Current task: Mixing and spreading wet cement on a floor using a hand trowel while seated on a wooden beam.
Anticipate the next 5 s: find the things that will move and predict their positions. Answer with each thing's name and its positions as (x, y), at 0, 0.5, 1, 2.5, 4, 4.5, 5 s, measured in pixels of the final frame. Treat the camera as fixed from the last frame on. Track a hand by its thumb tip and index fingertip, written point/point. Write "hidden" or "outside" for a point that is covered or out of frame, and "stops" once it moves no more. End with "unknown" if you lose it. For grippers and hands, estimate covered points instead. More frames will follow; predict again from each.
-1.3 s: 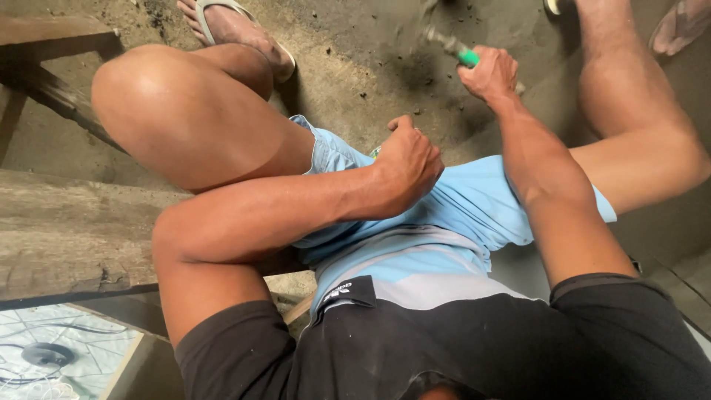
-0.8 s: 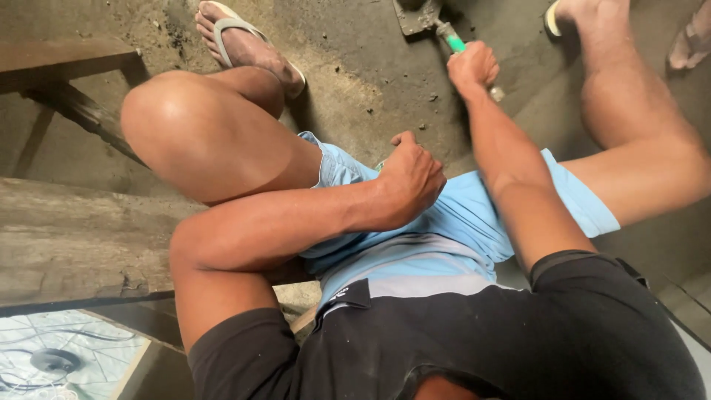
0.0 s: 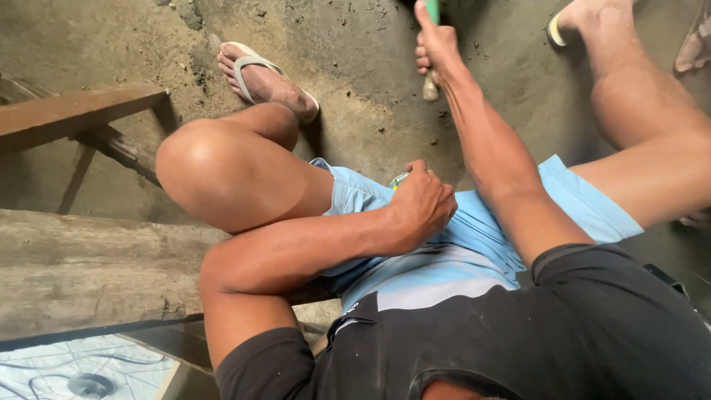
hand trowel with green handle: (432, 11) (450, 28) (428, 67) (516, 12) hidden outside (510, 27)
left hand: (440, 204)/(438, 201) (444, 202)/(442, 203) (441, 203)/(440, 206) (449, 208)/(449, 207) (446, 197)/(452, 181) (449, 194)/(459, 179) (452, 182)/(452, 180)
right hand: (417, 1)/(428, 40) (452, 36)/(468, 52) (431, 79)/(449, 95) (516, 7)/(527, 43) unknown

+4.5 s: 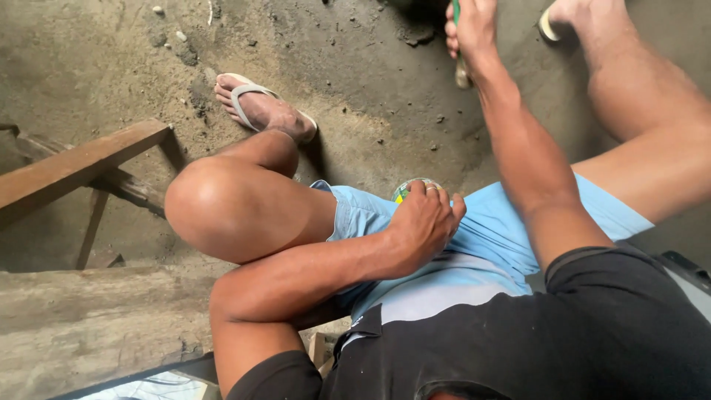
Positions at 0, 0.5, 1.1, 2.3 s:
hand trowel with green handle: (457, 13) (489, 45) (541, 98) (420, 31)
left hand: (445, 214)/(454, 197) (447, 202)/(448, 199) (528, 171)/(502, 122) (424, 47)/(396, 54)
right hand: outside/(453, 16) (591, 41)/(568, 71) (548, 61)/(531, 89) unknown

